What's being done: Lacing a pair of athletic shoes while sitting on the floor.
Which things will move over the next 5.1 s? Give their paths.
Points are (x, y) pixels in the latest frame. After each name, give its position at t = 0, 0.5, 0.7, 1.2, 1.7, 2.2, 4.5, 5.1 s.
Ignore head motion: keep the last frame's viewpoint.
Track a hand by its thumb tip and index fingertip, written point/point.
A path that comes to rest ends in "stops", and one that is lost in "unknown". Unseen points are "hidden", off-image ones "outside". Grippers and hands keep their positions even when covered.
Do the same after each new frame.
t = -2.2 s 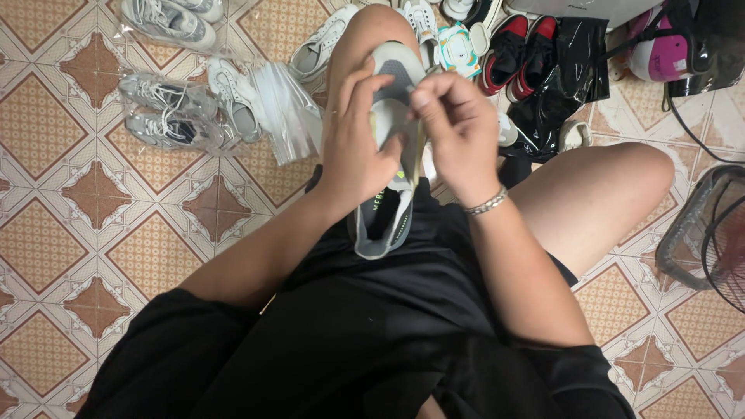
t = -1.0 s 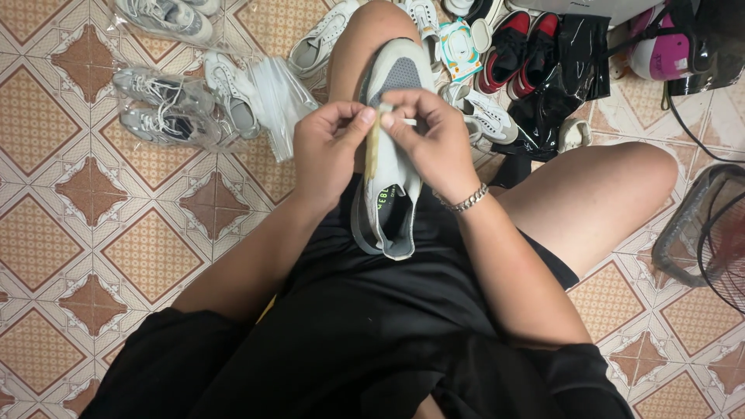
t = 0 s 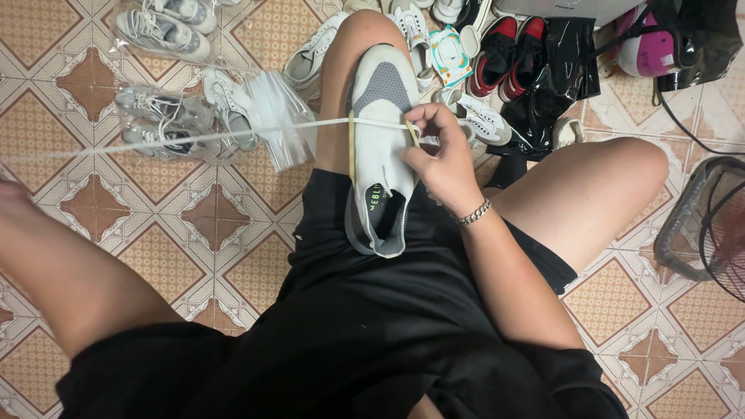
white and gray knit sneaker: (380, 149) (379, 151) (377, 151) (376, 153) (373, 159) (396, 393) (369, 151) (371, 164)
white shoelace: (338, 114) (376, 124) (381, 123) (383, 124) (408, 131) (314, 260) hidden (337, 125)
right hand: (405, 156)/(410, 119) (389, 153)/(403, 125) (399, 139)/(406, 123) (399, 131)/(420, 147) (495, 116)/(462, 129) (666, 198)/(580, 205) unknown

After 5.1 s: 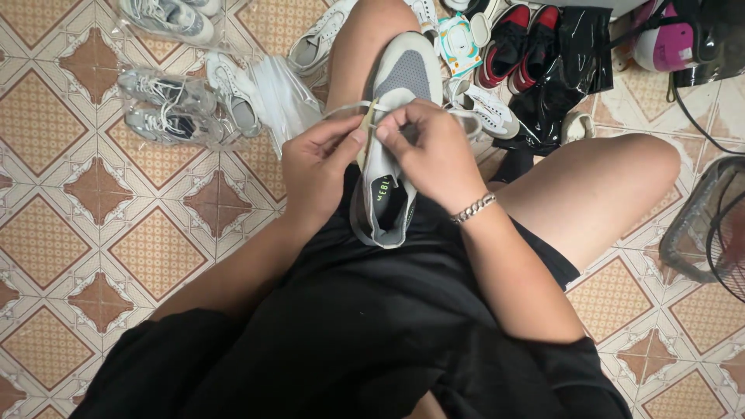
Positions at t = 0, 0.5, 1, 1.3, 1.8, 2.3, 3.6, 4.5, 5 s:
white and gray knit sneaker: (391, 149) (389, 148) (393, 147) (392, 145) (397, 134) (398, 136) stops
white shoelace: (359, 107) (357, 107) (366, 106) (371, 106) (325, 104) (290, 114) (368, 106) (443, 151) (450, 156)
left hand: (361, 134)/(362, 117) (362, 136)/(364, 119) (366, 125)/(369, 118) (363, 120)/(366, 115) (102, 35)/(129, 24) (2, 64)/(20, 60) (422, 151)/(418, 151) (387, 149)/(409, 115) (371, 140)/(406, 123)
right hand: (384, 128)/(390, 127) (381, 127)/(384, 132) (380, 125)/(386, 125) (378, 129)/(388, 121) (414, 150)/(452, 96) (409, 157)/(444, 116) (430, 171)/(438, 153) (553, 153)/(537, 151) (667, 172)/(641, 173)

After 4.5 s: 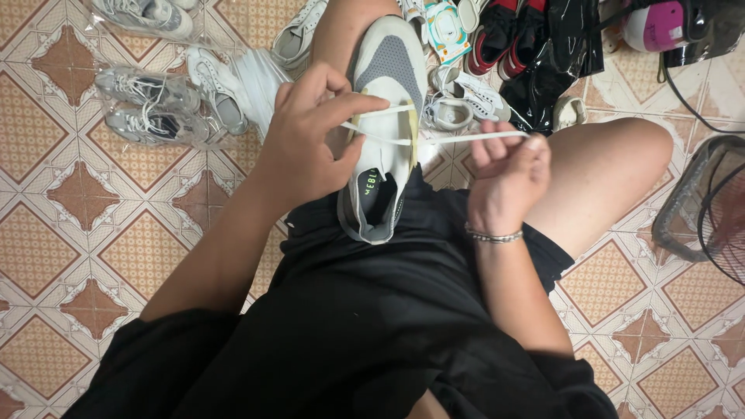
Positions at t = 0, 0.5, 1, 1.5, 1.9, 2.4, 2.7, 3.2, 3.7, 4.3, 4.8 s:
white shoelace: (425, 140) (433, 145) (402, 140) (398, 110) (390, 122) (393, 127) (402, 136) (417, 145) (375, 114) (379, 110) (354, 144)
left hand: (365, 141)/(385, 105) (349, 132)/(384, 113) (399, 148)/(399, 136) (385, 148)/(396, 144) (380, 154)/(400, 138) (366, 127)/(371, 97) (361, 138)/(349, 121) (341, 149)/(340, 136) (341, 150)/(345, 138) (343, 149)/(349, 143) (235, 81)/(251, 86)
right hand: (537, 138)/(521, 136) (651, 153)/(626, 155) (423, 147)/(429, 130) (425, 144)/(428, 140) (431, 145)/(425, 134) (469, 146)/(466, 138) (509, 192)/(507, 200) (690, 208)/(688, 190) (367, 157)/(373, 155) (358, 156)/(368, 150) (384, 163)/(422, 121)

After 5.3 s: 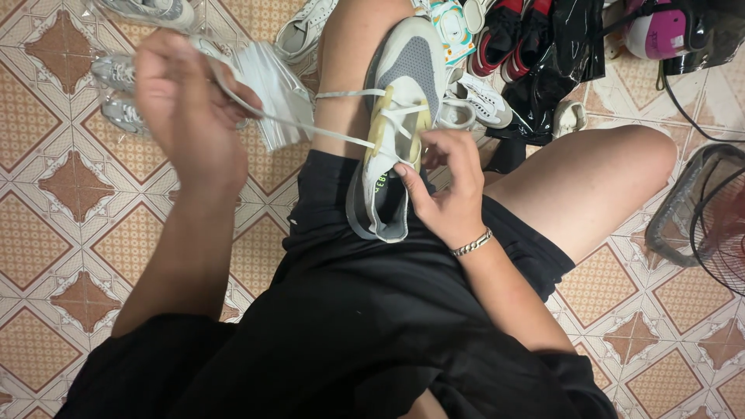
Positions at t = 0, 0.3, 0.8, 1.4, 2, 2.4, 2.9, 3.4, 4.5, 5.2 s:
white and gray knit sneaker: (396, 128) (396, 129) (393, 128) (374, 129) (381, 133) (382, 131) (380, 131) (377, 136) stops
white shoelace: (363, 142) (394, 132) (383, 133) (372, 128) (378, 127) (334, 110) (327, 100) (398, 137) (400, 152) (400, 149)
left hand: (184, 47)/(198, 52) (353, 119)/(340, 92) (341, 137)/(324, 160) (326, 127)/(317, 130) (320, 114)/(318, 130) (240, 120)/(251, 160) (300, 95)/(307, 114) (396, 129)/(396, 124) (394, 123)/(393, 124) (403, 134)/(401, 126)
right hand: (399, 165)/(425, 135) (400, 165)/(411, 157) (402, 153)/(435, 117) (401, 155)/(417, 129) (404, 162)/(422, 131) (406, 161)/(423, 126) (414, 147)/(427, 117) (410, 137)/(410, 126) (421, 142)/(416, 133) (414, 132)/(421, 130)

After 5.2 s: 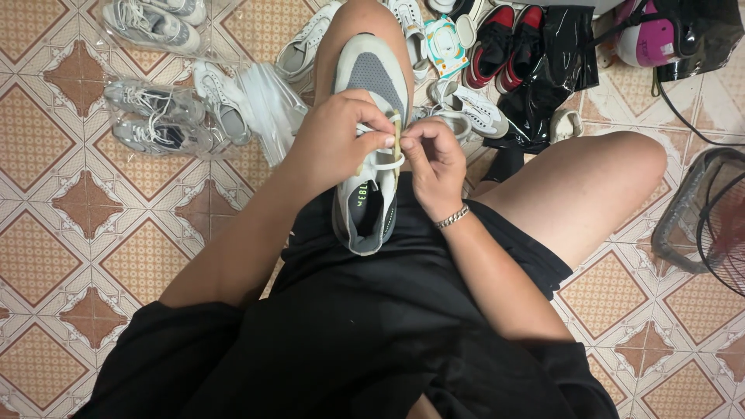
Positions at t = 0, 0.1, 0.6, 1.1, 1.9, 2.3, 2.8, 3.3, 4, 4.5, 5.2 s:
white and gray knit sneaker: (372, 143) (373, 144) (371, 147) (369, 146) (354, 140) (353, 138) stops
white shoelace: (390, 154) (390, 153) (397, 137) (421, 141) (352, 131) (348, 125) (334, 140) (337, 143) (363, 123) (362, 123) (369, 153)
left hand: (390, 139)/(389, 132) (390, 141)/(389, 134) (371, 154)/(360, 108) (364, 159)/(350, 127) (325, 161)/(323, 144) (315, 151)/(324, 141) (117, 85)/(153, 86) (28, 67)/(29, 63) (383, 166)/(380, 164) (376, 158)/(370, 160) (384, 164)/(370, 133)
right hand: (403, 138)/(410, 136) (402, 136)/(410, 134) (544, 115)/(529, 113) (738, 147)/(695, 173) (342, 150)/(346, 140) (337, 143)/(364, 114) (371, 162)/(392, 122) (377, 166)/(394, 151) (396, 167)/(402, 158) (389, 166)/(399, 160) (407, 154)/(405, 153)

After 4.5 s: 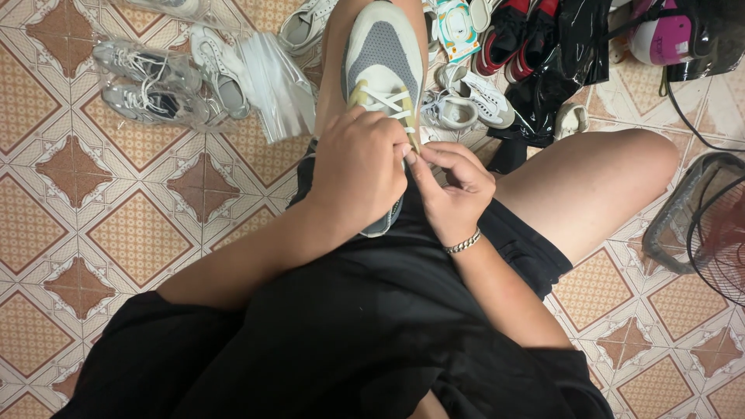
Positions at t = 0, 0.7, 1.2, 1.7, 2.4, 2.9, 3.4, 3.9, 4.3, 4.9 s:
white and gray knit sneaker: (383, 113) (382, 118) (393, 116) (392, 116) (388, 119) (389, 114) (394, 121) (393, 131) stops
white shoelace: (392, 107) (394, 140) (403, 123) (397, 127) (393, 132) (393, 149) (391, 179) (406, 142) (396, 161) (391, 143)
left hand: (403, 146)/(396, 148) (412, 153)/(402, 120) (385, 160)/(352, 143) (372, 166)/(307, 163) (368, 152)/(307, 167) (411, 239)/(401, 236) (381, 186)/(368, 191) (379, 174)/(369, 186) (337, 116)/(367, 137) (384, 171)/(408, 109)
right hand: (413, 155)/(424, 150) (432, 144)/(430, 143) (568, 127)/(563, 135) (497, 150)/(513, 153) (488, 185)/(493, 182) (415, 236)/(406, 141) (408, 180)/(382, 147) (430, 143)/(447, 108) (433, 197)/(434, 191) (428, 147)/(423, 132)

